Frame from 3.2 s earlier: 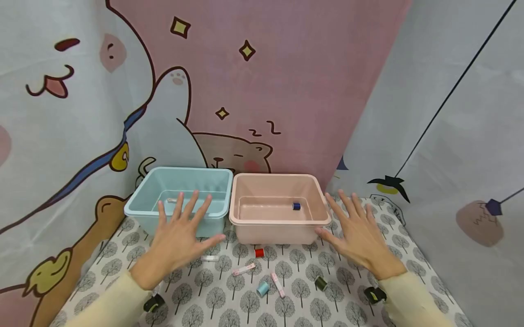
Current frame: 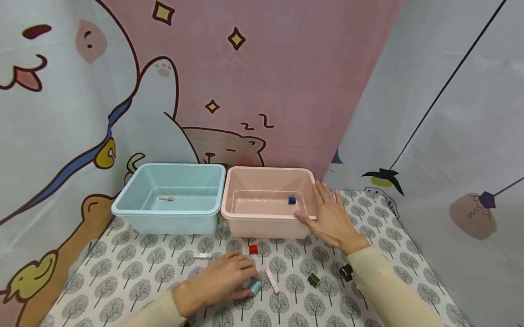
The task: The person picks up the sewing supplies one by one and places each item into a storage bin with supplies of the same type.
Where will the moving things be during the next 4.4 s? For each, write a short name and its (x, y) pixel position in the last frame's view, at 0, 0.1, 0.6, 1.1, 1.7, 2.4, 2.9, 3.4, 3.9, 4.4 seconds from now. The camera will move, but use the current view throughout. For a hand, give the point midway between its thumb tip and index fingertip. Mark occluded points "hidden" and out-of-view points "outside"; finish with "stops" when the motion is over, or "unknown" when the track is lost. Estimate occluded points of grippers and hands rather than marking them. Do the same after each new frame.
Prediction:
light blue thread spool: (255, 286) (255, 286) (255, 283) (257, 261) (255, 219) (252, 181) (251, 166) (249, 164) (241, 211) (241, 211)
left hand: (262, 289) (262, 289) (261, 284) (263, 262) (260, 222) (257, 184) (256, 170) (253, 168) (251, 167) (253, 181)

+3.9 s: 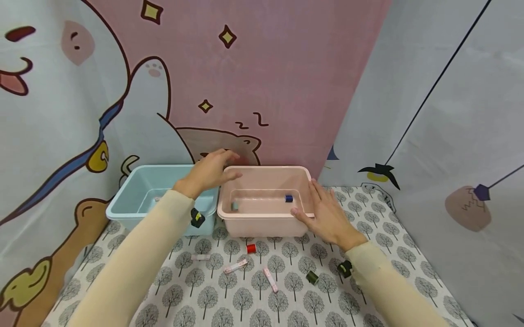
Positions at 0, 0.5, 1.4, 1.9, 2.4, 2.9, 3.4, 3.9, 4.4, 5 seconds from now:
pink sewing clip: (270, 280) (270, 280) (270, 280) (270, 280) (270, 280) (270, 280) (271, 279) (273, 276) (269, 260) (264, 247)
left hand: (246, 166) (249, 180) (275, 230) (278, 253) (275, 271) (277, 277) (276, 279) (276, 276) (270, 262) (267, 249)

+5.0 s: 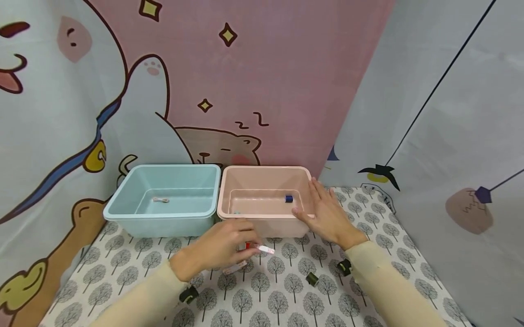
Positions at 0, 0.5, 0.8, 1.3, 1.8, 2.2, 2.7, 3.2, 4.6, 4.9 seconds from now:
pink sewing clip: (264, 249) (262, 234) (255, 221) (244, 209) (237, 205) (227, 198) (218, 186) (211, 179) (199, 171) (203, 205)
left hand: (267, 251) (260, 235) (252, 222) (240, 208) (233, 201) (223, 193) (214, 181) (207, 174) (198, 168) (200, 166)

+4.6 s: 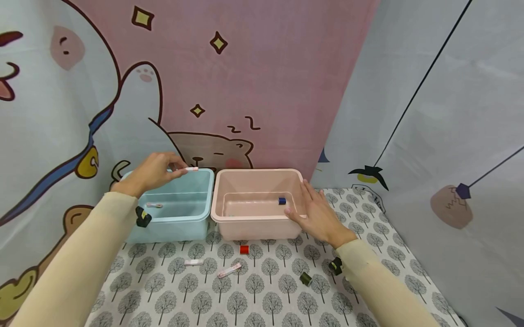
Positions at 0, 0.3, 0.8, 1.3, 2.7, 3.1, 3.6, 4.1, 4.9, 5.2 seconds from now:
pink sewing clip: (190, 169) (195, 212) stops
left hand: (192, 172) (193, 169) (194, 170) (195, 174) (210, 192) (217, 201) (219, 207) (223, 212) (231, 220) (235, 224)

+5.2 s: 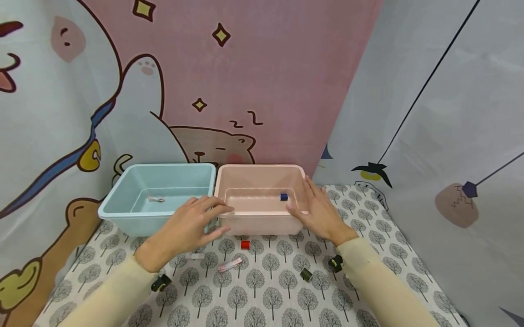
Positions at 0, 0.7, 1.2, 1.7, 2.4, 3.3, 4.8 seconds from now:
left hand: (236, 220) (245, 228) (257, 240) (270, 249) (280, 261) (294, 267) (314, 276)

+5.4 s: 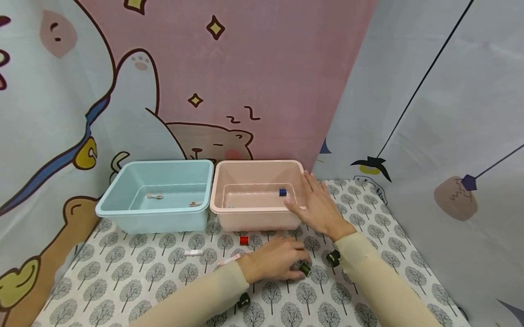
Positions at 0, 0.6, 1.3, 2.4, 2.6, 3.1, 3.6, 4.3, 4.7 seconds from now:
dark green thread spool: (305, 268) (305, 268) (304, 267) (294, 256) (291, 252) (286, 245) (281, 240) (277, 231) (273, 222)
left hand: (313, 273) (313, 274) (312, 272) (302, 259) (299, 255) (295, 248) (290, 242) (284, 232) (281, 224)

